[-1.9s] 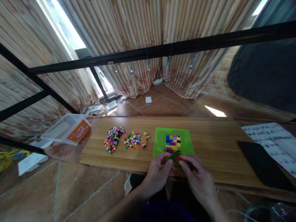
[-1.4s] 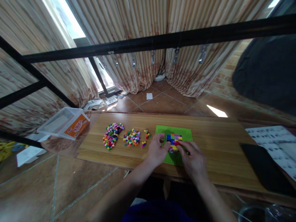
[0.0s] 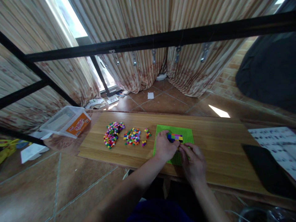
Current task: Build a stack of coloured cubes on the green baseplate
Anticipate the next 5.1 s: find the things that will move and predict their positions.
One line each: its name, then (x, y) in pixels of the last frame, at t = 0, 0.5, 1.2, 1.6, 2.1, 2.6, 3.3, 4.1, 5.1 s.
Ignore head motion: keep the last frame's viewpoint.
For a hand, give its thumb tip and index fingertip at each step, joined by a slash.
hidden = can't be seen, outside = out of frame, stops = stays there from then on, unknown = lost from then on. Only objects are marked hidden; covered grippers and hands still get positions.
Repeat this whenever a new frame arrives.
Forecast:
purple cube: (143, 145) (143, 145) (143, 145) (143, 145) (143, 145) (144, 147) (172, 155) (152, 152) (146, 148)
yellow cube: (143, 142) (143, 142) (143, 142) (143, 142) (143, 142) (143, 142) (143, 142) (143, 142) (152, 148)
left hand: (176, 142)/(170, 133) (177, 142)/(170, 133) (134, 151)/(136, 150) (134, 151)/(138, 151) stops
right hand: (181, 150)/(179, 146) (182, 150)/(179, 146) (162, 172)/(159, 168) (151, 160)/(149, 157) (145, 146)/(143, 146) (145, 146)/(144, 148) (172, 157)/(172, 155) (152, 152)/(149, 152) (153, 150)/(152, 149)

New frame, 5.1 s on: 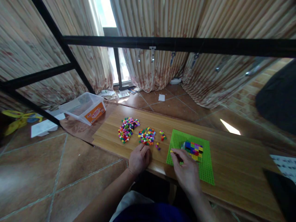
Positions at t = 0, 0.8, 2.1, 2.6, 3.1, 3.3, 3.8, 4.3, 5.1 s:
yellow cube: (172, 151) (200, 151) stops
yellow cube: (158, 144) (158, 144) (158, 144) (158, 144) (158, 144) (158, 144) (158, 144) (158, 144) (166, 153)
right hand: (173, 153)/(170, 152) (201, 153)/(199, 152) (201, 152)/(202, 151) (200, 152)/(201, 149) (201, 152)/(201, 150) (215, 156)/(213, 155) (169, 160)/(165, 158) (159, 147)/(157, 146) (166, 155)/(162, 154)

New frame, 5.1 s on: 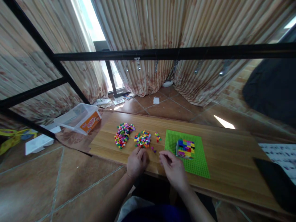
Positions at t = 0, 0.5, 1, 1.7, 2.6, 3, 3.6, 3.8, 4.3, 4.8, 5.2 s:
yellow cube: (160, 154) (202, 155) (196, 150) (194, 149) stops
magenta cube: (153, 149) (153, 149) (153, 149) (153, 149) (153, 149) (153, 149) (153, 149) (153, 149) (150, 149) (155, 152) (193, 158)
right hand: (161, 155)/(158, 155) (202, 157)/(200, 155) (197, 150)/(196, 149) (195, 149)/(194, 149) (192, 149)/(194, 148) (193, 149)/(194, 149) (198, 159)/(197, 160) (165, 165)/(164, 166) (151, 149)/(152, 149) (159, 154)/(155, 153) (195, 160)/(193, 159)

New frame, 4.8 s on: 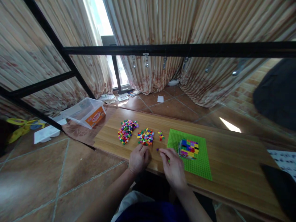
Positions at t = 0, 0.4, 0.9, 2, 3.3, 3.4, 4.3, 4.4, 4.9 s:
purple cube: (157, 149) (157, 149) (157, 149) (157, 149) (157, 149) (157, 149) (157, 150) (157, 152) (199, 161)
magenta cube: (158, 150) (196, 159) (198, 153) stops
right hand: (162, 152)/(158, 151) (199, 161)/(196, 159) (199, 154)/(197, 153) (197, 153)/(195, 151) (205, 158)/(205, 158) (190, 161)/(190, 159) (158, 151)/(155, 153) (158, 153)/(156, 154) (201, 165)/(199, 161)

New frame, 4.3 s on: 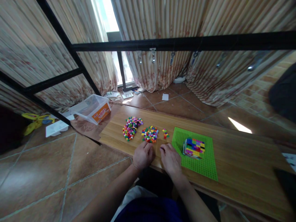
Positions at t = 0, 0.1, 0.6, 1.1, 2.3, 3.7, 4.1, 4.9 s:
purple cube: (161, 148) (162, 150) (205, 160) (205, 152) (203, 151) (201, 152) hidden hidden
right hand: (162, 148)/(160, 150) (163, 151)/(160, 152) (207, 164)/(205, 161) (206, 154)/(204, 151) (205, 151)/(206, 150) (208, 154)/(209, 150) (184, 153)/(193, 140) (176, 152)/(178, 141)

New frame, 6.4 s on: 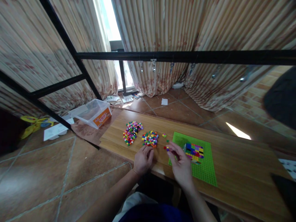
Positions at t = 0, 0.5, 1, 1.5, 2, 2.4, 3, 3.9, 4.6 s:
orange cube: (167, 149) (173, 161) (173, 172) (173, 174) (184, 170) (191, 176) (193, 169) (204, 159) (204, 160)
left hand: (153, 150)/(154, 151) (172, 158)/(172, 165) (170, 169)/(170, 176) (169, 172)/(171, 178) (158, 152)/(160, 155) (156, 146)/(156, 146) (191, 171)/(193, 175) (189, 157)/(190, 147) (200, 155)/(194, 141)
right hand: (169, 151)/(169, 142) (174, 165)/(172, 153) (172, 174)/(169, 172) (173, 178)/(170, 176) (183, 174)/(184, 168) (190, 181)/(189, 172) (192, 172)/(192, 168) (206, 160)/(205, 161) (203, 160)/(202, 163)

